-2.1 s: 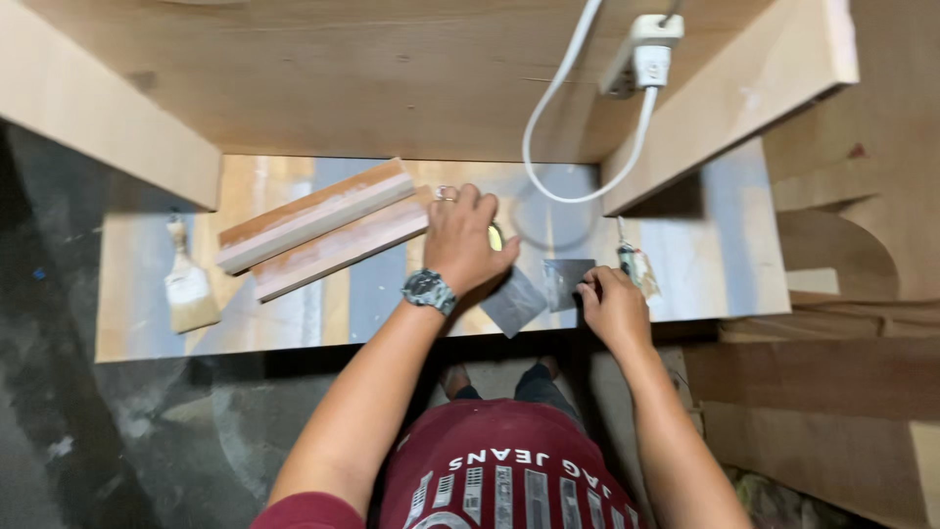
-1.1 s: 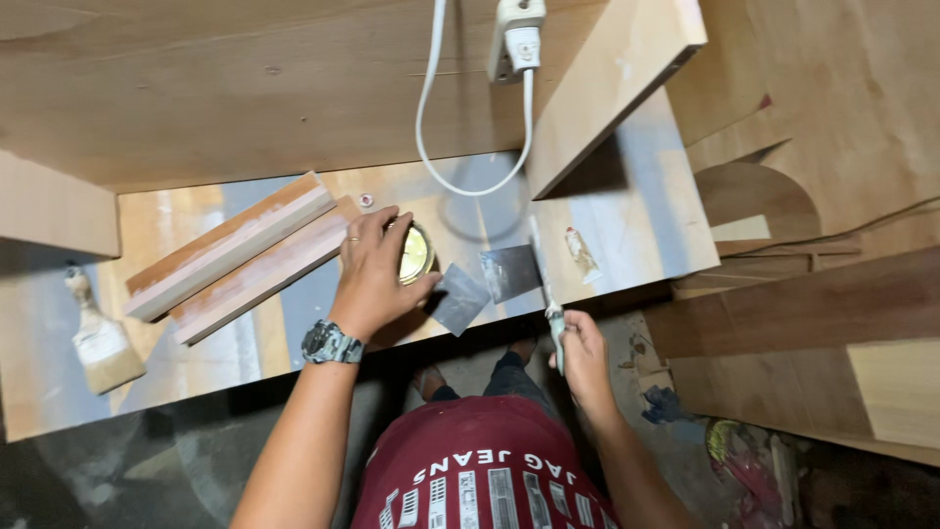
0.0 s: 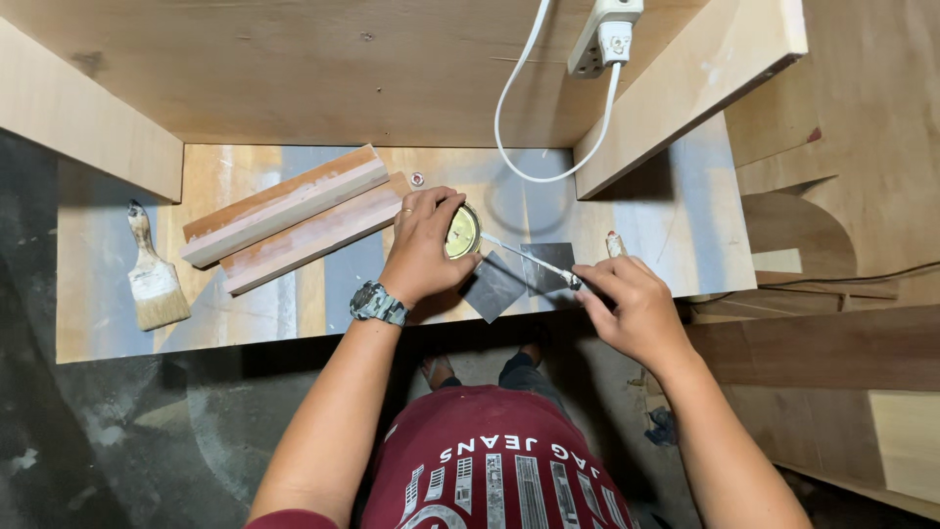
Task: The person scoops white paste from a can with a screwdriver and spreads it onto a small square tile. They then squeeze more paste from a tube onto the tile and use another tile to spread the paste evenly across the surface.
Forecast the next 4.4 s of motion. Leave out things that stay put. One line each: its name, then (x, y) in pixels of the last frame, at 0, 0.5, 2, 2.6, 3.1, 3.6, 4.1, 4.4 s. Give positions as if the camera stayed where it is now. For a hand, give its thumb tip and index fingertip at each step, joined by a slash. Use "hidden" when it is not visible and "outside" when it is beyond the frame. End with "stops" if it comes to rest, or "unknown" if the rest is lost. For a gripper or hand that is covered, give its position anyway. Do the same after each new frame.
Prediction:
screwdriver with green and black handle: (566, 275) (560, 279) (549, 316) (565, 292) (523, 274) (530, 266) (508, 225) (493, 214)
square gray metal tile: (492, 288) (492, 288) (498, 288) (506, 310) (448, 289) (366, 289) (373, 291) (374, 289)
round metal can lid: (460, 231) (453, 223) (365, 276) stops
left hand: (477, 268)/(464, 207) (472, 259)/(464, 201) (494, 323)/(503, 309) (504, 362)/(509, 352) (437, 310)/(444, 302) (355, 306)/(352, 289) (364, 304)/(361, 290) (366, 301)/(365, 287)
right hand: (585, 298)/(574, 278) (573, 311)/(577, 290) (545, 348)/(547, 329) (533, 323)/(539, 307) (499, 312)/(499, 280) (563, 307)/(556, 271) (522, 231)/(535, 205) (496, 224)/(510, 202)

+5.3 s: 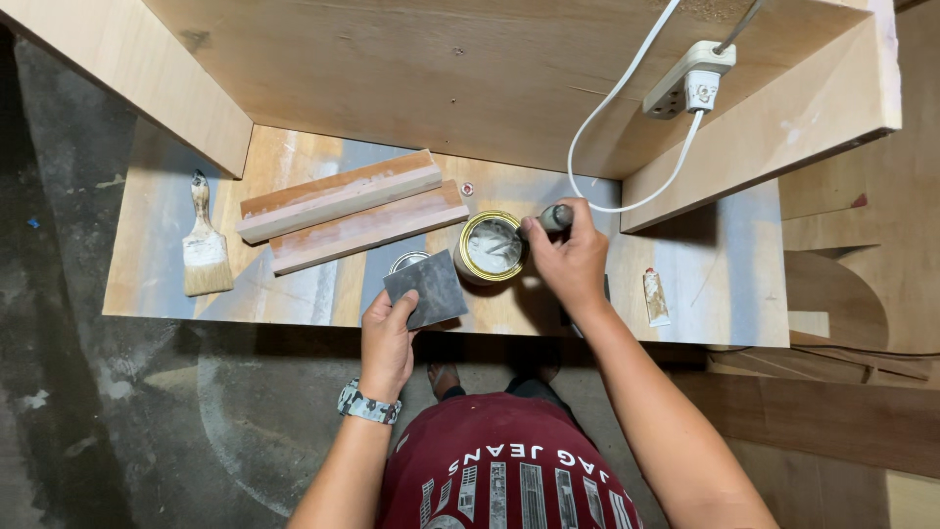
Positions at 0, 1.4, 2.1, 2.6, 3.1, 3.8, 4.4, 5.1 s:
screwdriver with green and black handle: (543, 223) (585, 253) (607, 275) (576, 301) (578, 298) (569, 311) (580, 308) (569, 268)
square gray metal tile: (426, 291) (422, 284) (467, 270) (455, 269) (460, 272) (459, 270) (466, 280) (409, 265)
left hand: (418, 298)/(418, 288) (418, 290)/(412, 277) (463, 271)/(462, 259) (449, 269)/(448, 257) (457, 272)/(455, 261) (455, 270)/(454, 261) (461, 279)/(460, 273) (399, 272)/(397, 263)
right hand: (533, 231)/(554, 224) (623, 251)/(638, 253) (658, 274)/(662, 279) (611, 325)/(614, 307) (605, 327)/(601, 314) (590, 346)/(582, 308) (598, 338)/(594, 315) (604, 283)/(590, 271)

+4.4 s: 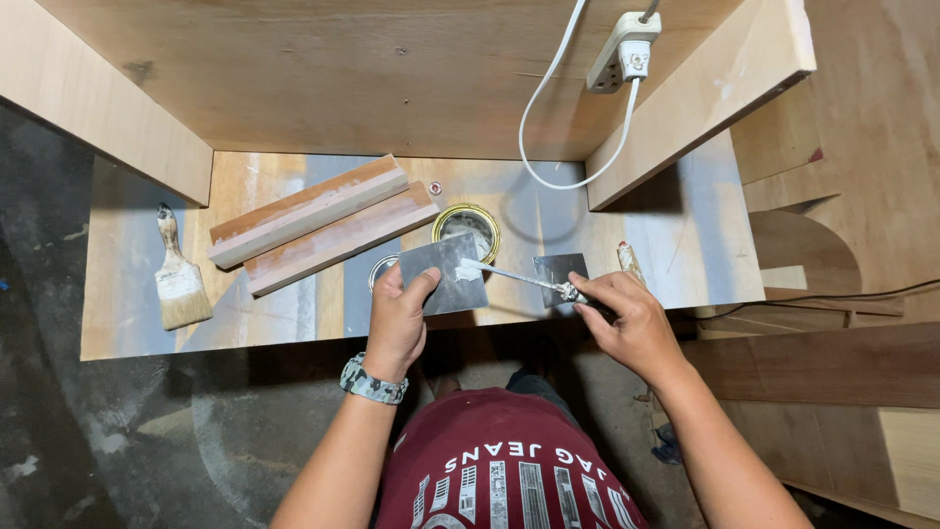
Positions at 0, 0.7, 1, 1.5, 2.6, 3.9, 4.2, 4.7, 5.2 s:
screwdriver with green and black handle: (558, 288) (542, 250) (497, 229) (481, 237) (561, 261) (563, 280) (565, 274) (571, 269) (573, 275)
square gray metal tile: (444, 275) (386, 268) (403, 271) (412, 269) (440, 270) (449, 271) stops
left hand: (439, 275)/(438, 269) (377, 277)/(374, 268) (397, 280)/(394, 272) (405, 276)/(403, 269) (434, 271)/(435, 263) (446, 271)/(446, 262) stops
right hand: (580, 314)/(573, 292) (577, 259)/(562, 250) (518, 228)/(515, 231) (505, 235)/(503, 238) (586, 289)/(578, 262) (584, 303)/(568, 273) (590, 299)/(579, 269) (600, 293)/(586, 266) (597, 300)/(586, 271)

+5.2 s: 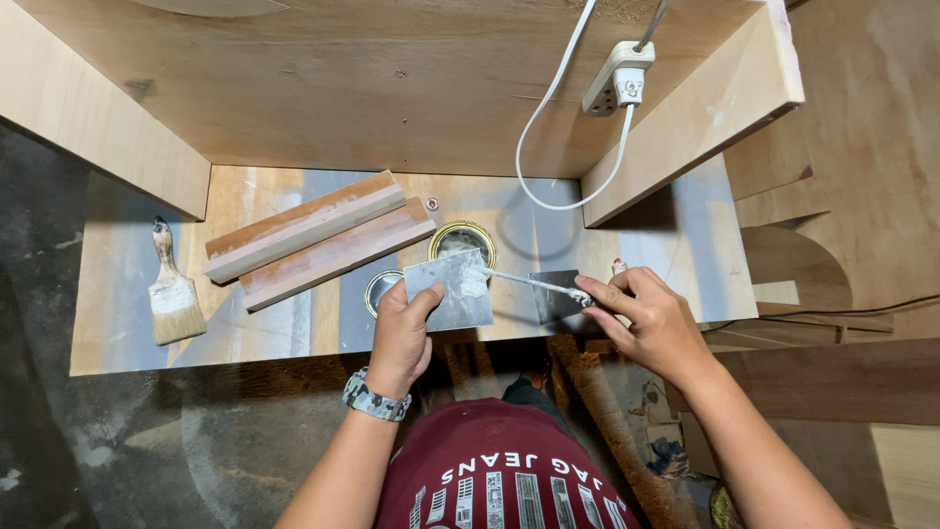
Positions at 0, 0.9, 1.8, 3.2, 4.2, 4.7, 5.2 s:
screwdriver with green and black handle: (570, 292) (568, 293) (554, 304) (660, 301) (652, 275) stops
square gray metal tile: (448, 291) (452, 302) (445, 296) (516, 324) (383, 361) (368, 324) (347, 331)
round metal can lid: (382, 291) (382, 291) (382, 291) (382, 291) (382, 291) (382, 291) (425, 306)
left hand: (443, 294)/(443, 285) (446, 304)/(445, 294) (439, 293)/(438, 286) (507, 325)/(514, 317) (378, 358)/(378, 342) (366, 316)/(372, 305) (349, 325)/(358, 314)
right hand: (593, 318)/(583, 289) (598, 319)/(584, 295) (578, 324)/(565, 308) (651, 320)/(661, 310) (445, 344)/(433, 331) (428, 326)/(432, 307) (449, 337)/(455, 316)

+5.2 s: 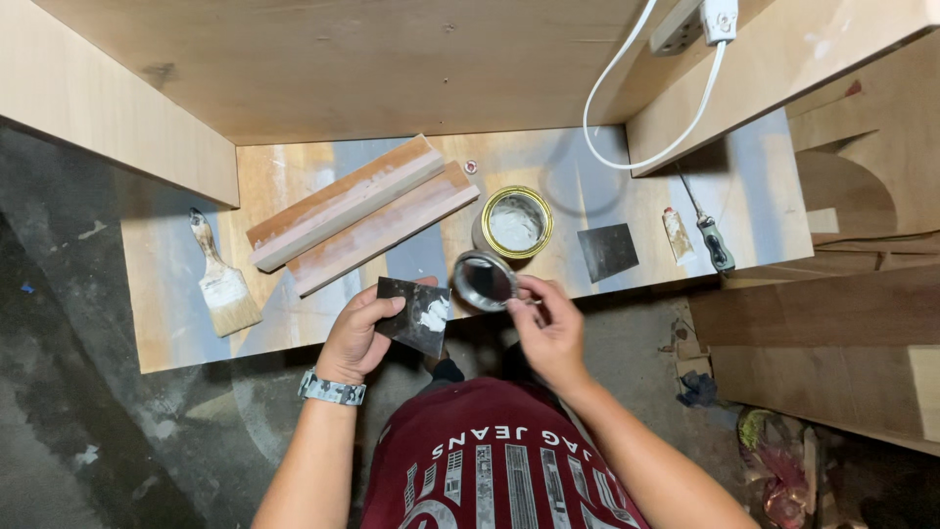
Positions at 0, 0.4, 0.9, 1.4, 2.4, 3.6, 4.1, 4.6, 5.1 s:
square gray metal tile: (413, 314) (414, 286) (415, 279) (415, 278) (555, 317) (517, 227) stops
round metal can lid: (485, 281) (524, 216) (521, 219) (514, 214) (518, 221) hidden hidden hidden hidden
small white tube with red tip: (677, 235) (677, 235) (677, 235) (677, 235) (672, 222) (555, 336) (572, 372) (556, 374) (539, 327)
left hand: (414, 308)/(421, 297) (407, 283)/(412, 276) (407, 275)/(412, 270) (408, 277)/(411, 271) (545, 320)/(550, 314) (510, 217)/(508, 171) (528, 354)/(542, 363) (534, 387)/(549, 374) (513, 359)/(524, 337)
right hand: (512, 310)/(517, 288) (540, 258)/(530, 251) (529, 257)/(529, 239) (494, 254)/(507, 208) (659, 240)/(685, 213) (559, 343)/(565, 326) (566, 384)/(588, 364) (544, 389)/(564, 374) (517, 358)/(529, 344)

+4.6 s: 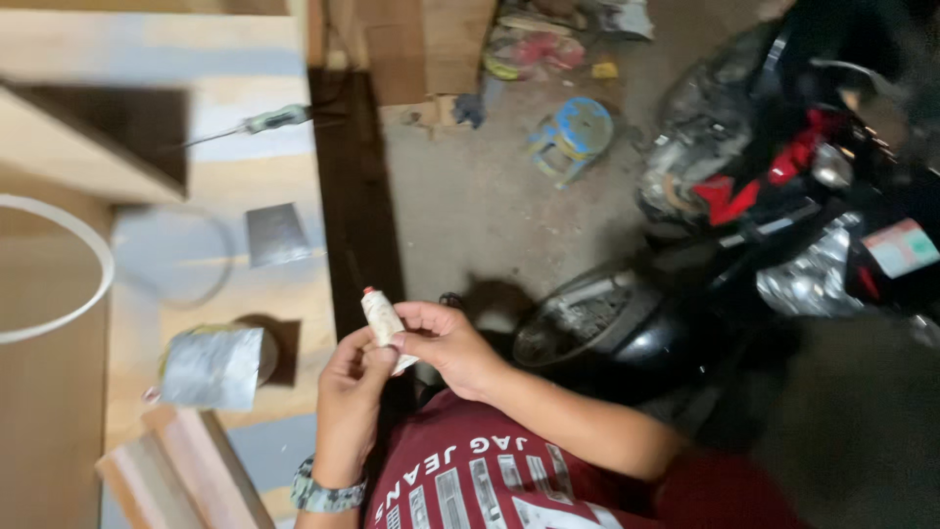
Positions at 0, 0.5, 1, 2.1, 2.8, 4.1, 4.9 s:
small white tube with red tip: (386, 328) (313, 361) (369, 349) (348, 368) (324, 399) (270, 416) (274, 402)
left hand: (393, 358)/(385, 335) (361, 382)/(343, 364) (395, 369)/(397, 382) (390, 390)/(383, 375) (359, 394)/(356, 388) (325, 381)/(329, 384) (314, 379)/(323, 373)
right hand: (394, 349)/(384, 323) (364, 373)/(352, 357) (407, 365)/(395, 358) (388, 362)/(389, 364) (362, 374)/(364, 374) (311, 379)/(300, 386) (305, 378)/(295, 375)

